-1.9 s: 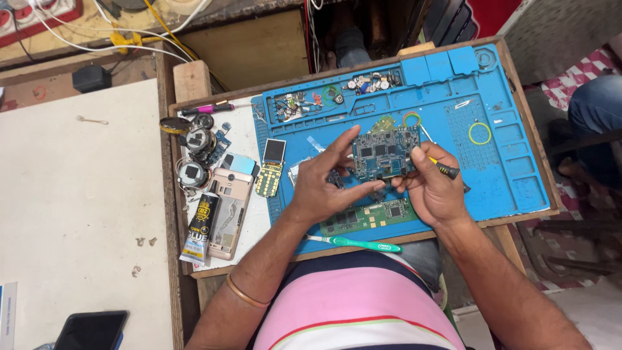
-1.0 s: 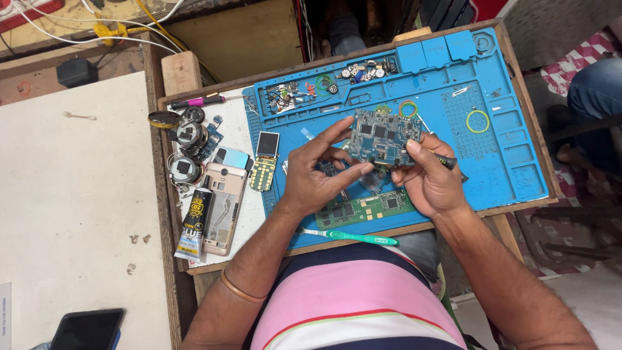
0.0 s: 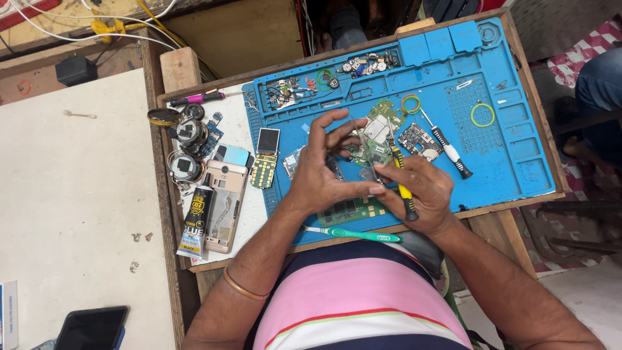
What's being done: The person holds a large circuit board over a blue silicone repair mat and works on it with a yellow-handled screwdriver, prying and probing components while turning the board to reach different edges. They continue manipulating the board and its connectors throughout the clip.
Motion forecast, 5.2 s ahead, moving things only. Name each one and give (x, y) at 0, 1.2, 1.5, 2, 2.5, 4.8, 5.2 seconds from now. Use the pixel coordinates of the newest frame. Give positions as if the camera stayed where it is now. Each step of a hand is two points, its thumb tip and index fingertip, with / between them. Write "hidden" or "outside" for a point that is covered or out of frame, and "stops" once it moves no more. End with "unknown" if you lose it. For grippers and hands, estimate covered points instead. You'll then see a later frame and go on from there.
yellow and black screwdriver: (404, 190) (403, 186) (404, 187) (410, 173) (410, 169) (396, 170) (399, 155)
left hand: (377, 195)/(345, 114) (361, 186)/(370, 122) (356, 185)/(376, 127) (342, 166)/(376, 122) (349, 187)/(372, 125) unknown
right hand: (373, 189)/(381, 165) (374, 185)/(380, 168) (373, 189)/(382, 168) (376, 182)/(389, 159) (378, 178)/(390, 157) (372, 171)/(375, 169) (380, 156)/(377, 154)

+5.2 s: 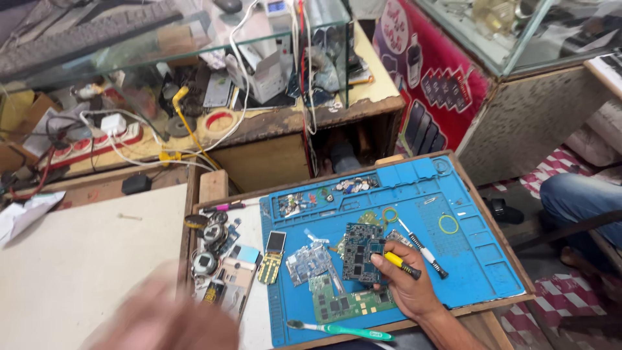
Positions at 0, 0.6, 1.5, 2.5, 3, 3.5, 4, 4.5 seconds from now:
large dark blue circuit board: (363, 252) (354, 262) (353, 260) (348, 263) (350, 266) (347, 269) stops
yellow and black screwdriver: (394, 259) (385, 263) (384, 261) (381, 264) stops
right hand: (375, 259)/(373, 257) (368, 266)/(366, 264) (368, 263)/(366, 256) (365, 265)/(361, 266) (364, 267)/(360, 271) (362, 269)/(360, 271) (362, 271)/(364, 278) (360, 270)/(362, 279)

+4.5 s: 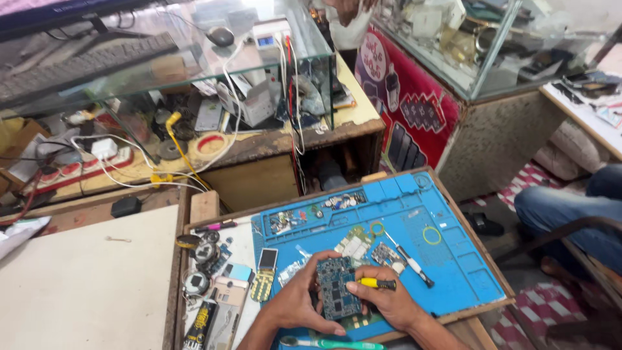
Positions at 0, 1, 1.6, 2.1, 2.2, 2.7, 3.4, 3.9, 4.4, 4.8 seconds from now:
large dark blue circuit board: (339, 288) (349, 275) (343, 275) (343, 274) (343, 275) (346, 274) (342, 278) (348, 270) stops
yellow and black screwdriver: (368, 282) (379, 275) (381, 281) (379, 281) (378, 282) (380, 278) (376, 280) (383, 276) stops
left hand: (340, 333)/(339, 257) (345, 322)/(327, 246) (346, 316)/(321, 248) (342, 319)/(323, 248) (342, 320)/(324, 247) (346, 315)/(329, 245) (342, 319)/(331, 248) (347, 312)/(329, 243) stops
right hand: (350, 286)/(354, 295) (361, 274)/(357, 278) (363, 282)/(359, 281) (361, 285)/(358, 283) (361, 285)/(357, 283) (362, 281)/(357, 281) (358, 282)/(354, 282) (365, 277)/(359, 275) stops

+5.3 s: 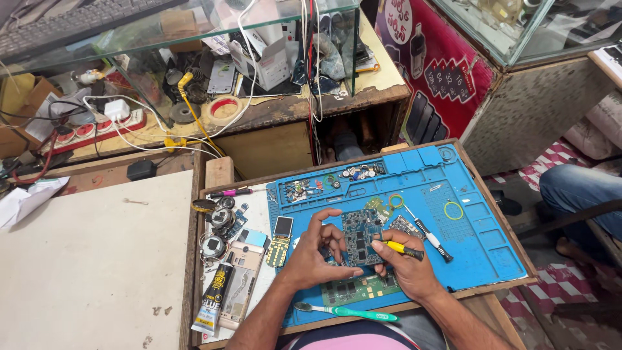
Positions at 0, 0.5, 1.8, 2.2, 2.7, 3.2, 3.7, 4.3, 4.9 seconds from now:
large dark blue circuit board: (363, 237) (364, 240) (358, 240) (358, 242) (355, 250) (356, 249) (354, 253) (361, 238) (362, 237)
left hand: (358, 277)/(341, 212) (359, 279)/(342, 212) (357, 280)/(341, 213) (356, 282)/(343, 214) (353, 288)/(344, 219) (354, 289)/(351, 217) (352, 291)/(349, 221) (357, 279)/(343, 210) (357, 277)/(341, 209)
right hand: (376, 246)/(371, 245) (375, 244)/(370, 247) (373, 247)/(367, 247) (373, 250)/(368, 249) (370, 254)/(364, 256) (370, 253)/(365, 257) (367, 257)/(362, 260) (375, 246)/(369, 246) (375, 244)/(369, 244)

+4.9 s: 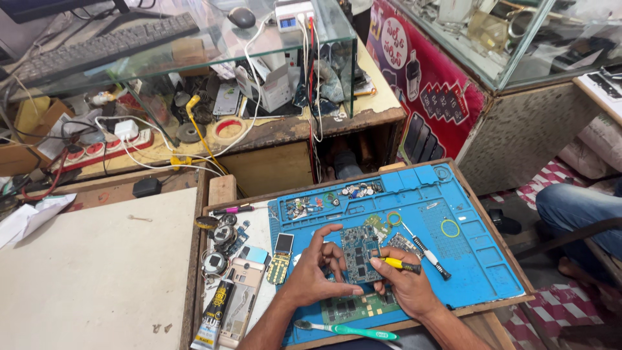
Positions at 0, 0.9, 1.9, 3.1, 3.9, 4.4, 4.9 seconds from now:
large dark blue circuit board: (362, 255) (364, 258) (365, 258) (362, 260) (358, 265) (354, 268) (352, 267)
left hand: (358, 295)/(341, 227) (359, 298)/(342, 231) (359, 300)/(342, 229) (359, 304)/(343, 227) (359, 312)/(347, 234) stops
right hand: (375, 262)/(369, 262) (375, 263)/(370, 266) (377, 261)/(371, 264) (376, 264)/(369, 265) (371, 267)/(365, 271) (367, 269)/(362, 275) (366, 269)/(362, 276)

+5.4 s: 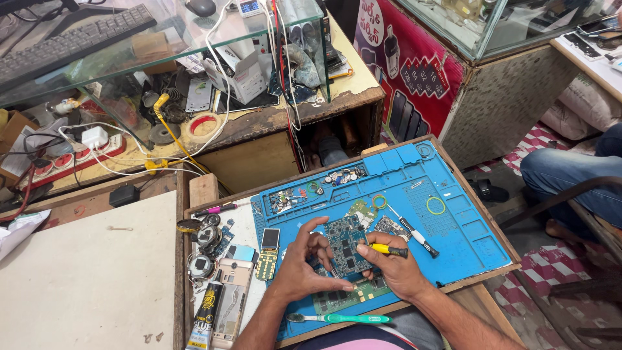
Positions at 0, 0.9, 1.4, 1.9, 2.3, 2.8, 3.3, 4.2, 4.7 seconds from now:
large dark blue circuit board: (349, 245) (352, 246) (350, 238) (353, 237) (354, 237) (347, 239) (345, 239) (342, 234) (342, 234)
yellow and black screwdriver: (380, 248) (385, 249) (394, 249) (391, 246) (392, 245) (388, 247) (387, 247) (382, 244) (382, 244)
left hand: (349, 292)/(327, 219) (352, 290)/(328, 220) (354, 279)/(321, 219) (353, 266)/(323, 225) (354, 265)/(324, 226) (356, 280)/(320, 223) (354, 278)/(318, 218) stops
right hand: (361, 248)/(356, 251) (365, 250)/(360, 249) (376, 250)/(369, 247) (376, 249)/(368, 242) (376, 248)/(368, 241) (374, 250)/(368, 244) (371, 250)/(365, 244) stops

